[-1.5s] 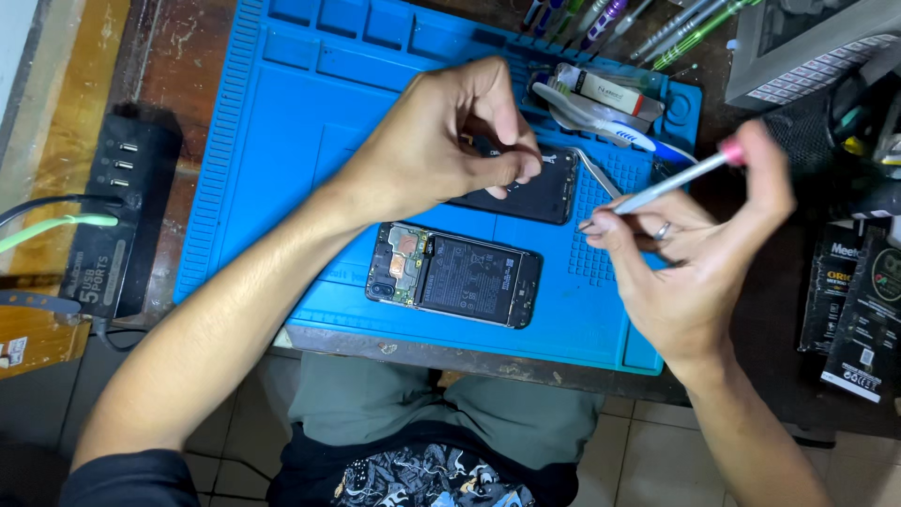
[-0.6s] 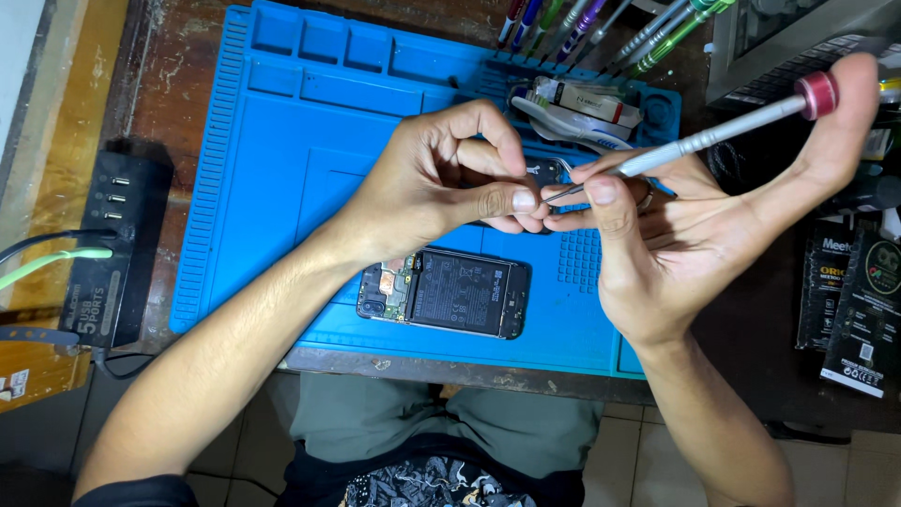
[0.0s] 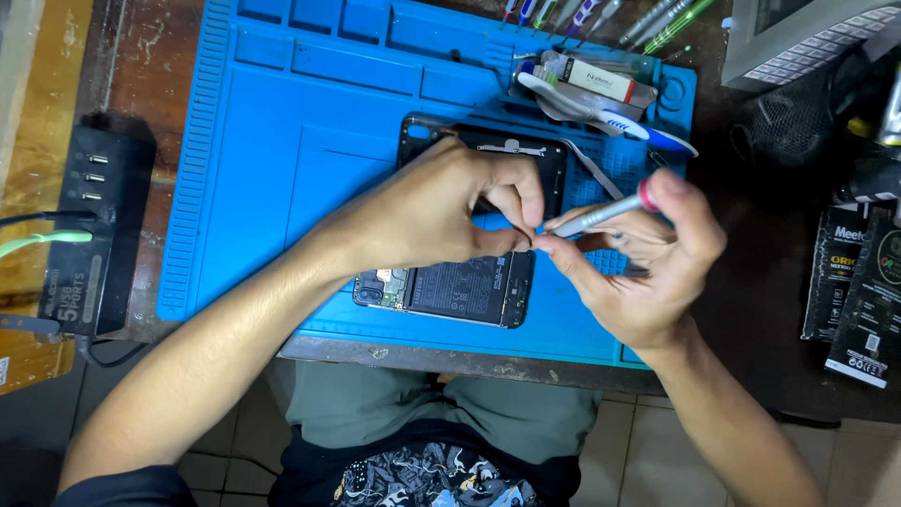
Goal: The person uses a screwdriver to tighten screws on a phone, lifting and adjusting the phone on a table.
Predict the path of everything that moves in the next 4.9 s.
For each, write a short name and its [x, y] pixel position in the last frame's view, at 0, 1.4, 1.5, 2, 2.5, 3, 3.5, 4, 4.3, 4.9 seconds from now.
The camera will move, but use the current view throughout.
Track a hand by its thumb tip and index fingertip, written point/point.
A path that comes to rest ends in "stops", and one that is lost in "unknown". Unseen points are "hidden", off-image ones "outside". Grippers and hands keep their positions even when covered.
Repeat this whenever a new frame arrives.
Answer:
silver precision screwdriver with red cap: [602, 213] [562, 230] [561, 232] [557, 238] [560, 231] stops
left hand: [525, 247]/[528, 228] [472, 313]/[497, 257] [454, 329]/[488, 274] [447, 328]/[484, 283] [455, 316]/[483, 276] [467, 308]/[487, 273] [466, 168]/[467, 165] [468, 157]/[469, 165] [462, 166]/[477, 157] [485, 183]/[478, 148]
right hand: [547, 242]/[656, 193] [520, 245]/[577, 215] [511, 250]/[574, 217] [511, 254]/[573, 228] [526, 241]/[574, 220] [531, 240]/[579, 211] [535, 239]/[577, 217] [537, 241]/[580, 216] [542, 240]/[590, 205] [540, 243]/[578, 209]

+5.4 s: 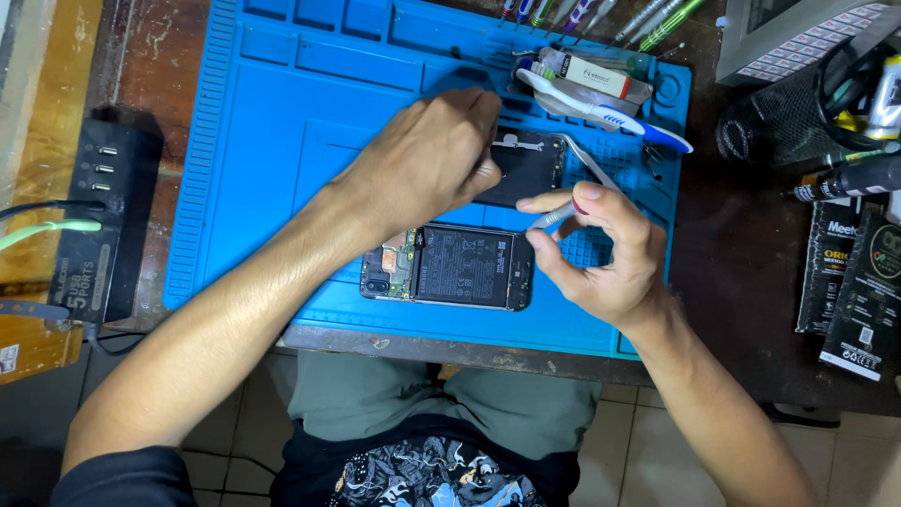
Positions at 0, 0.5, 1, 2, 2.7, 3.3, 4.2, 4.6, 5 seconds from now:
silver precision screwdriver with red cap: [555, 217] [555, 219] [555, 219] [560, 203] [693, 192] [694, 199] [677, 190] [612, 219] [569, 284]
left hand: [484, 161]/[476, 143] [489, 169]/[500, 149] [500, 225]/[505, 215] [495, 225]/[510, 217] [548, 216]/[547, 198] [549, 216]/[547, 199] [538, 202]/[527, 179] [512, 274]/[484, 234] [514, 279]/[485, 227]
right hand: [530, 232]/[576, 195] [528, 233]/[576, 209] [529, 234]/[572, 204] [529, 220]/[591, 163] [635, 210]/[836, 166] [624, 217]/[834, 179] [614, 192]/[793, 153] [567, 240]/[662, 172] [534, 300]/[605, 260]

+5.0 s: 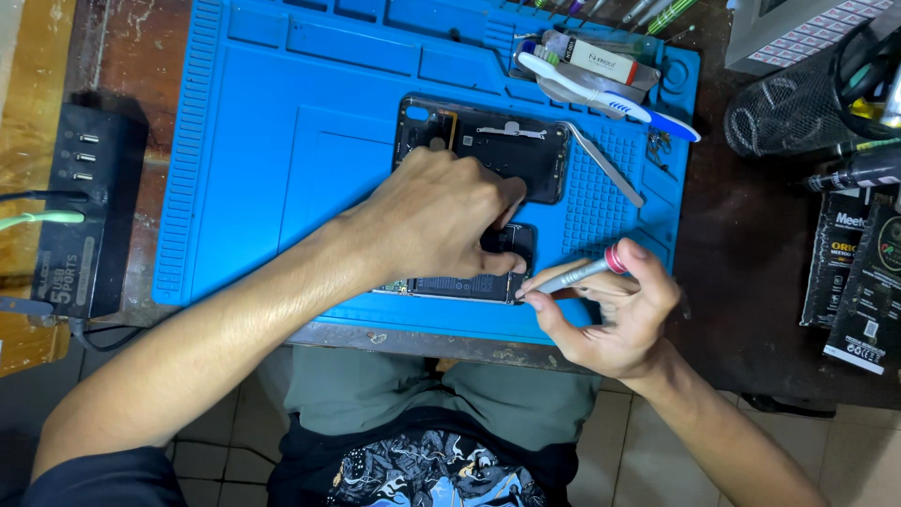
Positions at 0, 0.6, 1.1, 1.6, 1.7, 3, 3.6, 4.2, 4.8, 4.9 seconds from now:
silver precision screwdriver with red cap: [572, 277] [554, 306] [545, 311] stops
left hand: [514, 272]/[485, 219] [512, 251]/[487, 217] stops
right hand: [535, 294]/[610, 253] [530, 318]/[586, 290] [524, 322]/[555, 322] [515, 325]/[542, 337] [517, 326]/[546, 337] [513, 338]/[552, 333] [527, 328]/[555, 326] [531, 326]/[557, 326] [530, 321]/[558, 320] [528, 324]/[557, 331]

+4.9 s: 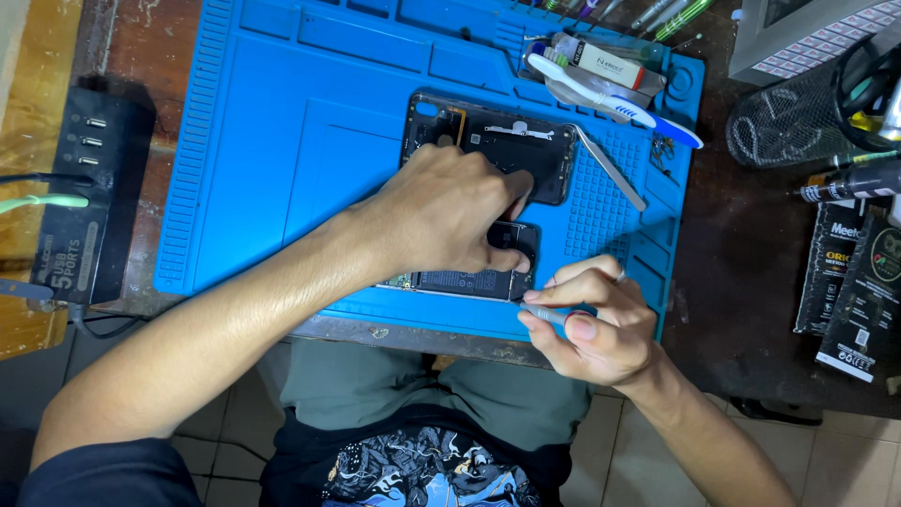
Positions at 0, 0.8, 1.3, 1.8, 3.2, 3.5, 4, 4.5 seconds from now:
silver precision screwdriver with red cap: [549, 315] [545, 313] [539, 314] [545, 303] [546, 300] [718, 277] [757, 193] [738, 193]
left hand: [519, 254]/[492, 212] [517, 252]/[494, 211] [519, 251]/[492, 216] [470, 128]/[470, 136] [532, 166]/[521, 168] [563, 215]/[567, 223] [560, 211]/[568, 227] [561, 207]/[560, 222]
right hand: [531, 321]/[563, 328] [522, 327]/[549, 330] [523, 319]/[541, 333] [510, 311]/[577, 298] [515, 304]/[570, 294] [647, 262]/[876, 258] [624, 215]/[854, 201] [632, 211]/[881, 209]

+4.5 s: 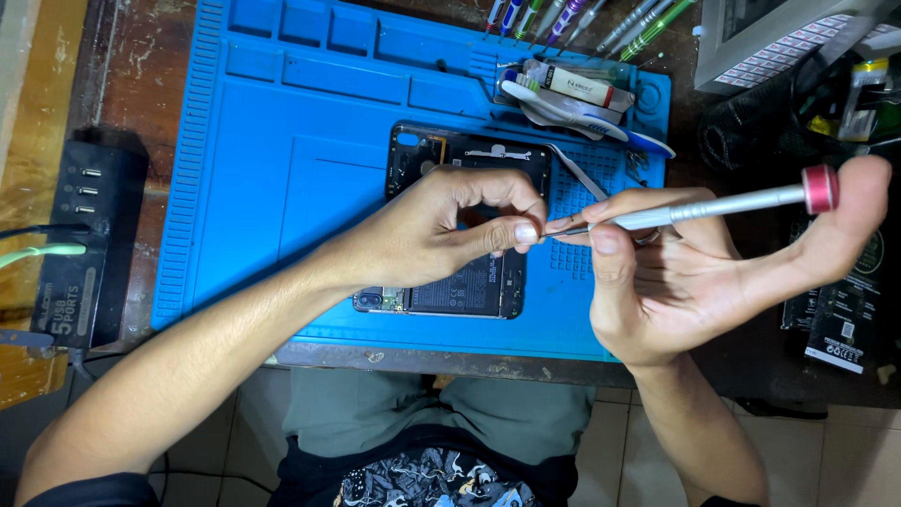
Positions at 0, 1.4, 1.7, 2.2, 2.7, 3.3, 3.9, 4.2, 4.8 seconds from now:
silver precision screwdriver with red cap: [697, 210] [609, 238] [593, 216] [585, 219] [566, 228] stops
left hand: [536, 231]/[538, 243] [497, 243]/[479, 233] [497, 251]/[486, 234] [497, 261]/[483, 234] [496, 260]/[482, 235] [492, 250]/[477, 235] [492, 243]/[485, 235] [469, 163]/[467, 163] [452, 181]/[463, 186]
right hand: [605, 229]/[821, 221] [568, 249]/[666, 207] [556, 233]/[648, 181] [548, 241]/[629, 192] [541, 249]/[601, 203] [540, 244]/[600, 204] [546, 244]/[597, 206] [532, 244]/[592, 218] [534, 243]/[591, 223]

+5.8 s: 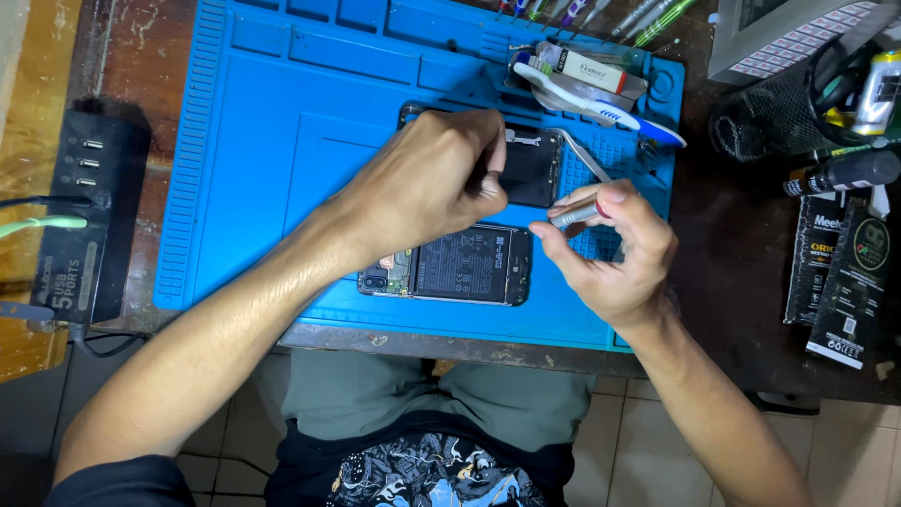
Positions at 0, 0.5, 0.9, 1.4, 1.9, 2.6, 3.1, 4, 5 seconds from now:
silver precision screwdriver with red cap: [574, 215] [575, 216] [572, 216] [567, 220] [569, 220] [569, 220] [573, 218] [740, 153] [709, 152]
left hand: [483, 175]/[484, 186] [462, 169]/[468, 162] [464, 168]/[463, 162] [501, 308]/[506, 222] [490, 307]/[495, 225] [464, 159]/[464, 160] [442, 167]/[471, 156] [541, 169]/[549, 187] [545, 178]/[551, 195]
right hand: [544, 223]/[609, 192] [550, 223]/[608, 194] [556, 229]/[600, 195] [548, 227]/[592, 197] [552, 230]/[595, 200] [552, 234]/[595, 206] [549, 231]/[598, 207] [621, 173]/[813, 132] [641, 162]/[832, 116]

